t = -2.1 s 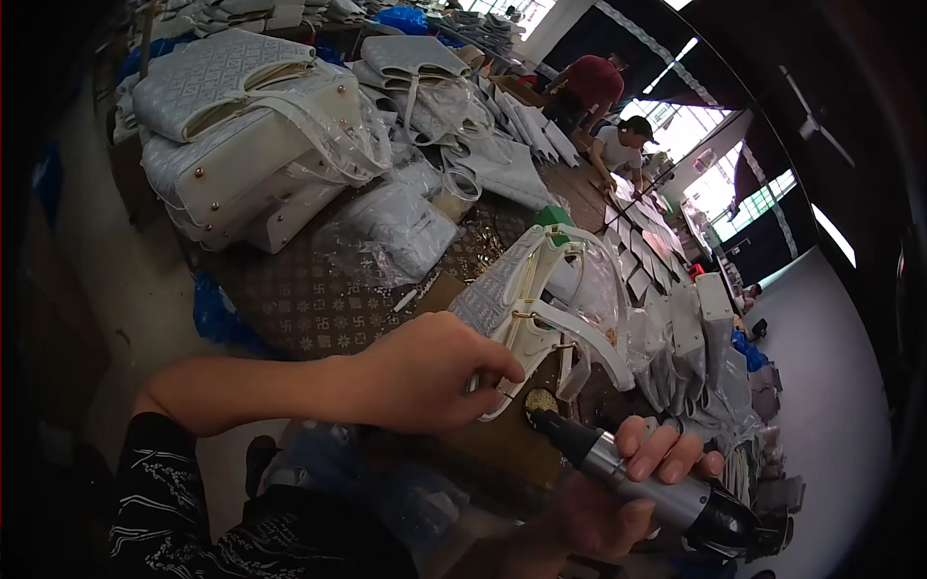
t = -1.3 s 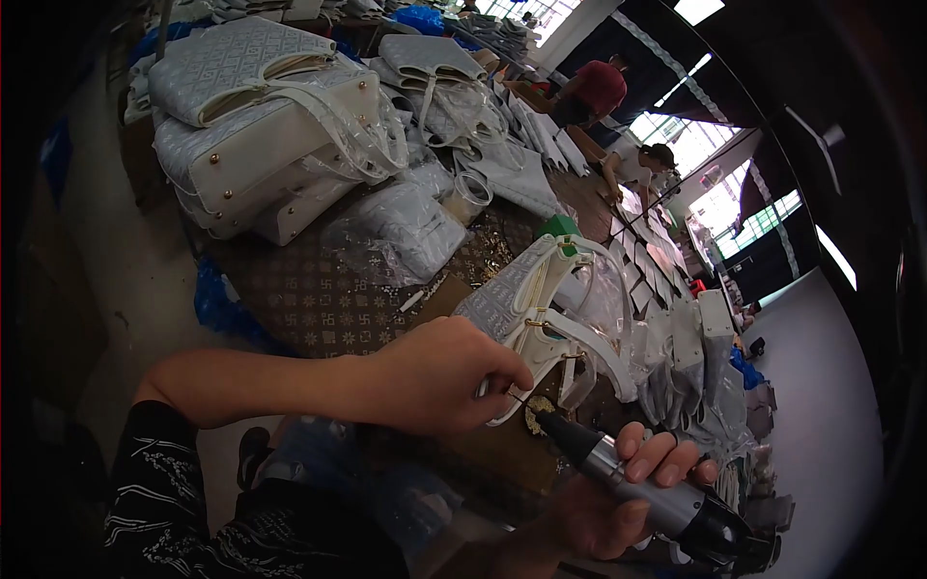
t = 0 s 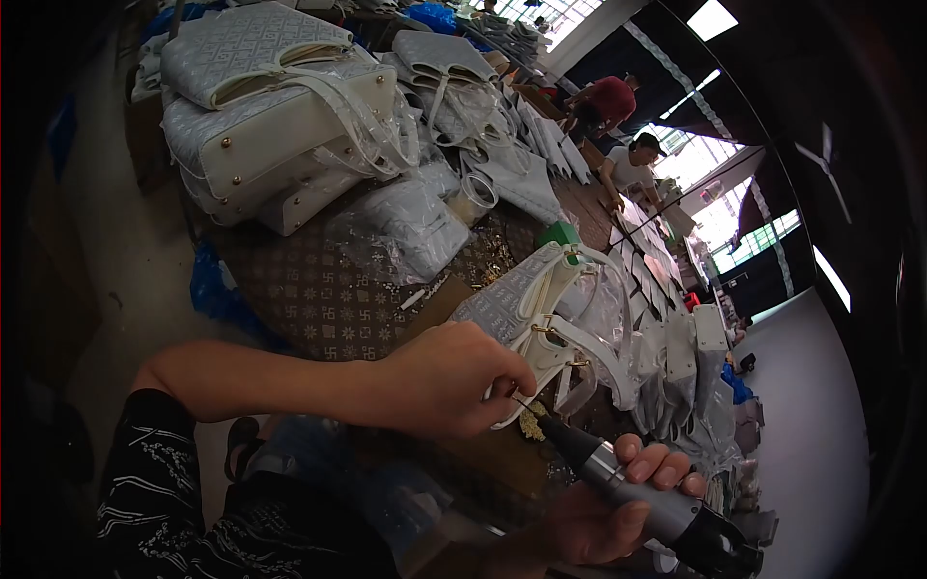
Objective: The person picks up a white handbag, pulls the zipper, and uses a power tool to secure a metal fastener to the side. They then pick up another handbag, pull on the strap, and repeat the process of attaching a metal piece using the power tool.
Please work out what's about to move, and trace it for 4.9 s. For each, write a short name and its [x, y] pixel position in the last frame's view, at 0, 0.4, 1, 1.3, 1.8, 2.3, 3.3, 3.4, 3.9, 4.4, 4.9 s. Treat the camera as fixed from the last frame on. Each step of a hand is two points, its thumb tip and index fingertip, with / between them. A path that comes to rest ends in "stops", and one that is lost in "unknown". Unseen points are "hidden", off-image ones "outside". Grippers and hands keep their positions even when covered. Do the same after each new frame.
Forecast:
white patterned handbag: [523, 318] [523, 317] [525, 314] [524, 325] [462, 322] [404, 290] [578, 499] [636, 494] [647, 479] [665, 475] [665, 475]
white patterned handbag: [713, 345] [713, 345] [713, 345] [713, 345] [713, 345] [713, 345] [713, 345] [713, 345] [713, 345] [713, 345] [702, 360]
silver and black electric screwdriver: [645, 496] [645, 497] [646, 508] [691, 459] [581, 417] [581, 433] stops
left hand: [507, 408]/[519, 394] [508, 410]/[521, 395] [507, 415]/[522, 399] [500, 399]/[503, 393] [440, 350]/[460, 315] [400, 203]/[404, 189] [750, 381]/[722, 391] [779, 404]/[762, 389] [659, 482]/[671, 469] [539, 463]/[551, 440] [525, 449]/[535, 427]
right hand: [637, 508]/[696, 479] [633, 509]/[688, 483] [641, 535]/[719, 492] [683, 447]/[703, 439] [581, 423]/[599, 418] [568, 436]/[586, 429] [622, 548]/[632, 518] [663, 553]/[674, 531] [651, 521]/[645, 517] [701, 494]/[686, 492] [701, 398]/[690, 401]

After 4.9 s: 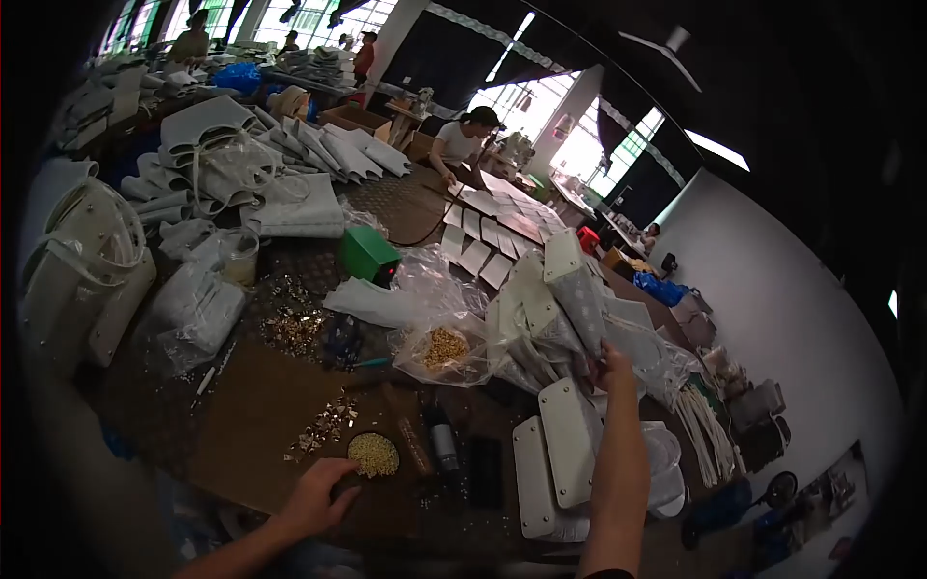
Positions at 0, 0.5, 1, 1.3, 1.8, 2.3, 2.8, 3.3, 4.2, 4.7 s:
white patterned handbag: [579, 294] [597, 262] [290, 306] [191, 400] [186, 404] [178, 394] [189, 456] [188, 467] [186, 467] [169, 449]
left hand: [359, 495]/[357, 468] [357, 492]/[358, 476] [222, 407]/[203, 364] [134, 423]/[118, 374] [207, 483]/[163, 442] [215, 482]/[173, 436] [190, 500]/[160, 423] [165, 471]/[168, 444] [170, 469]/[165, 458] [164, 476]/[161, 460]
right hand: [603, 333]/[594, 342] [611, 307]/[616, 318] [428, 369]/[431, 360] [313, 363]/[311, 343] [204, 465]/[199, 433] [156, 482]/[152, 472] [170, 485]/[169, 470] [187, 487]/[187, 474] [183, 490]/[194, 475] [184, 475]/[193, 474]

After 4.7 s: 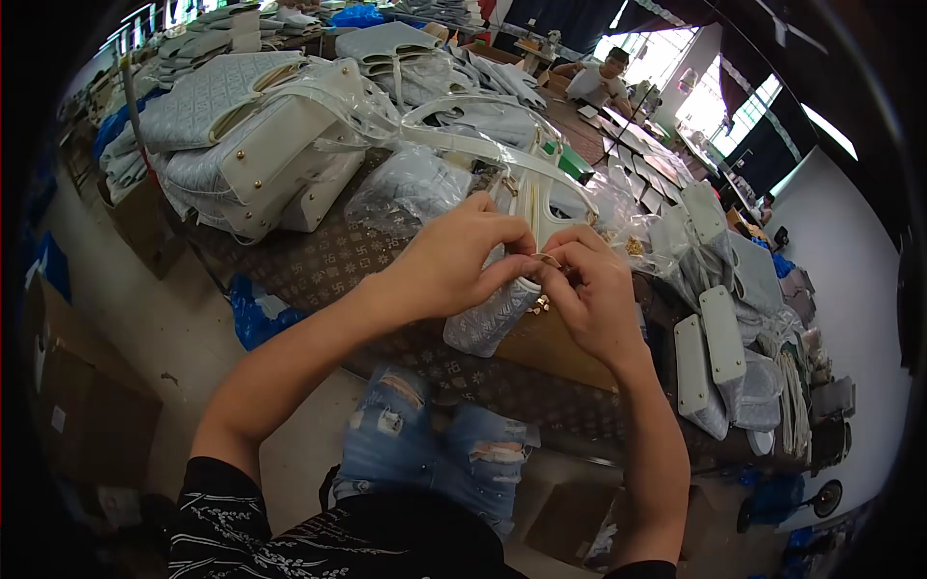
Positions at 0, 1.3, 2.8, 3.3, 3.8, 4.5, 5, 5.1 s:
white patterned handbag: [510, 253] [514, 221] [526, 221] [530, 205] [550, 226] [534, 210] stops
left hand: [525, 267]/[520, 255] [521, 266]/[529, 253] [521, 265]/[534, 258] [527, 277]/[535, 259] [534, 282]/[539, 274] [531, 282]/[534, 272] [538, 278]/[532, 277] [538, 276]/[529, 278]
right hand: [544, 267]/[547, 269] [542, 269]/[538, 265] [544, 270]/[541, 253] [551, 268]/[550, 261] [594, 259]/[597, 254] [539, 312]/[539, 306] [611, 279]/[609, 263] [601, 273]/[597, 258]

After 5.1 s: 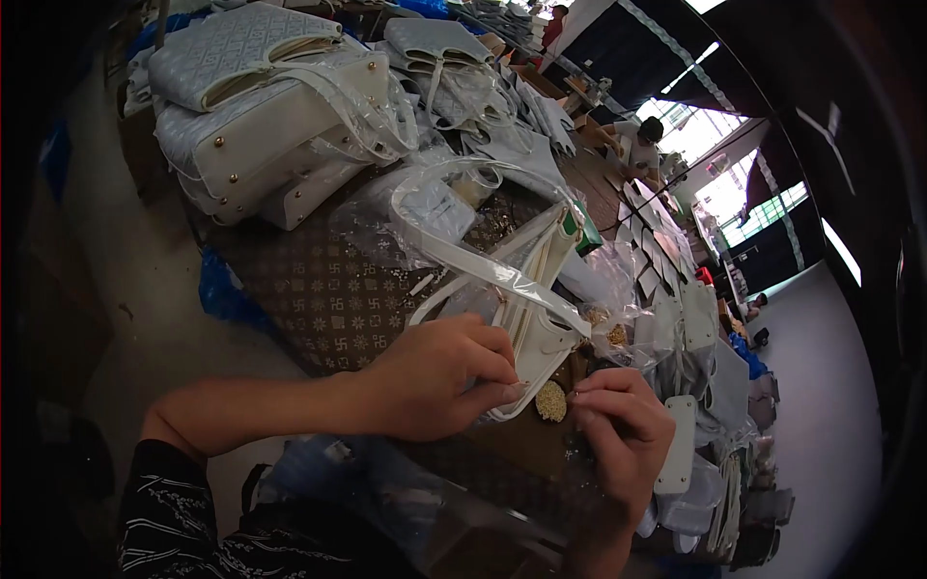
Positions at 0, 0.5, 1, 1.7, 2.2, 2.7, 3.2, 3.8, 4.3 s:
small gold metal zipper end cap: [572, 397] [543, 382] [531, 382] [537, 381] [536, 376] [531, 376] [518, 374] [510, 383] hidden
left hand: [509, 398]/[499, 395] [511, 398]/[503, 395] [509, 400]/[501, 392] [505, 395]/[497, 392] [502, 387]/[479, 395] [494, 397]/[477, 394] [490, 393]/[482, 388] [491, 392]/[485, 383] [493, 396]/[489, 391]
right hand: [578, 408]/[580, 394] [553, 390]/[549, 371] [542, 391]/[536, 377] [538, 386]/[536, 372] [538, 383]/[533, 371] [532, 384]/[534, 367] [525, 381]/[520, 369] [524, 386]/[526, 382] [518, 388]/[519, 378]

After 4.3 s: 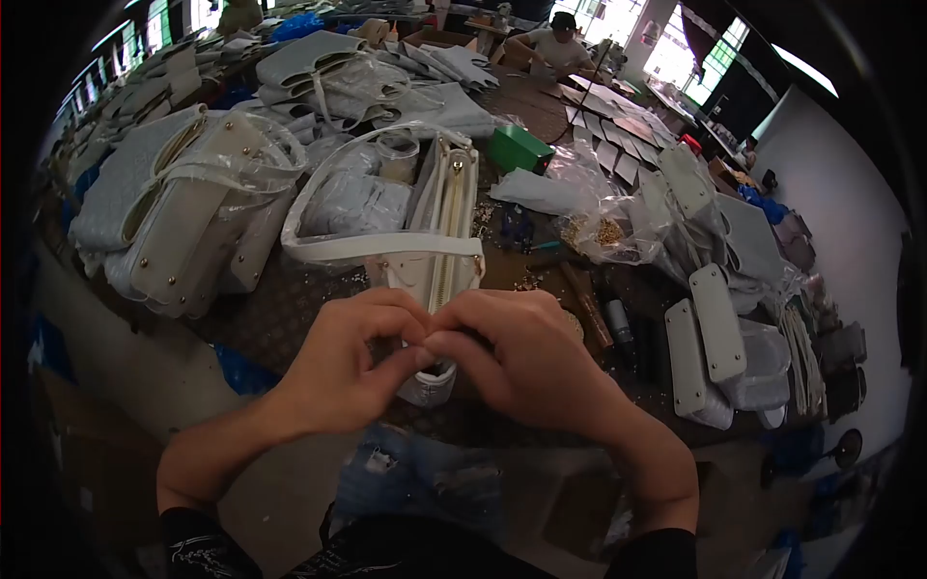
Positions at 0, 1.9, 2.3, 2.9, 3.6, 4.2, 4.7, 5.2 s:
white patterned handbag: [439, 268] [447, 282] [443, 286] [461, 276] stops
silver and black electric screwdriver: [618, 321] [653, 332] [654, 333] [656, 335] [660, 339] stops
small gold metal zipper end cap: hidden [441, 432] [434, 440] [472, 391] stops
left hand: [428, 361]/[421, 357] [408, 425]/[408, 387] [441, 480]/[431, 464] [526, 457]/[532, 442] [557, 382]/[560, 365] [568, 359]/[568, 348] [568, 359]/[565, 351] [568, 359]/[563, 353]
right hand: [444, 344]/[443, 333] [618, 337]/[647, 302] [620, 338]/[649, 303] [624, 339]/[653, 305] [633, 345]/[661, 307] [641, 352]/[661, 309] [637, 354]/[661, 307] [633, 356]/[660, 306]

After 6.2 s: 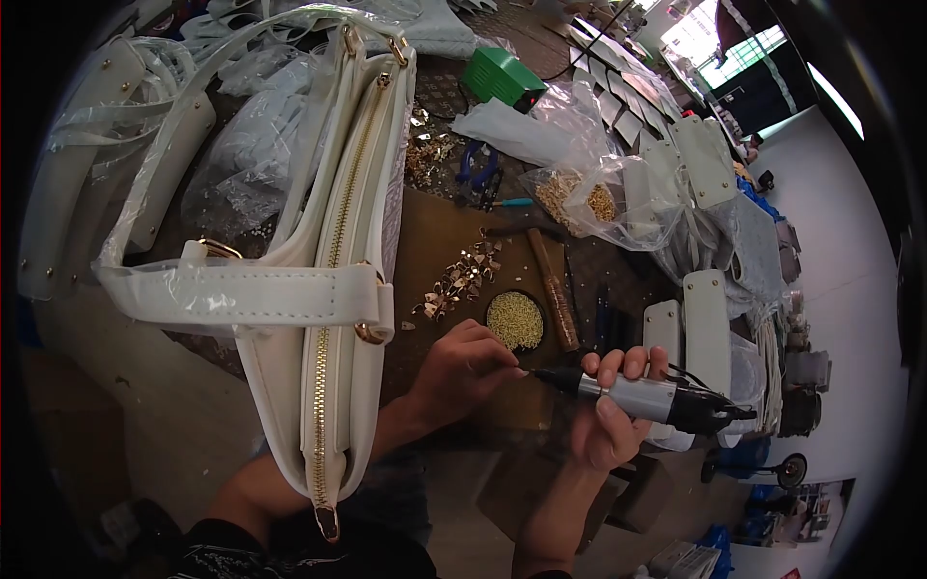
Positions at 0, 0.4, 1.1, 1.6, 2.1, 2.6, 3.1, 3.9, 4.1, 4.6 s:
white patterned handbag: [333, 287] [333, 287] [333, 287] [333, 287] [333, 287] [333, 287] [333, 287] [325, 246] stops
silver and black electric screwdriver: [645, 398] [641, 397] [639, 391] [637, 387] [641, 399] [674, 477] [651, 556] hidden hidden hidden
small gold metal zipper end cap: [327, 524] [327, 524] [327, 524] [327, 524] [327, 524] [327, 524] [327, 524] [333, 447] [328, 445] [319, 447]
left hand: [517, 374]/[509, 366] [516, 373]/[507, 365] [517, 375]/[511, 362] [518, 375]/[510, 367] [518, 384]/[518, 356] [440, 481]/[444, 449] [342, 537]/[320, 534] [319, 469]/[340, 436] [320, 475]/[334, 434] [315, 483]/[331, 437]
right hand: [601, 409]/[661, 344] [598, 407]/[657, 343] [603, 405]/[656, 340] [604, 402]/[653, 337] [600, 411]/[657, 342] [635, 496]/[731, 411] unknown

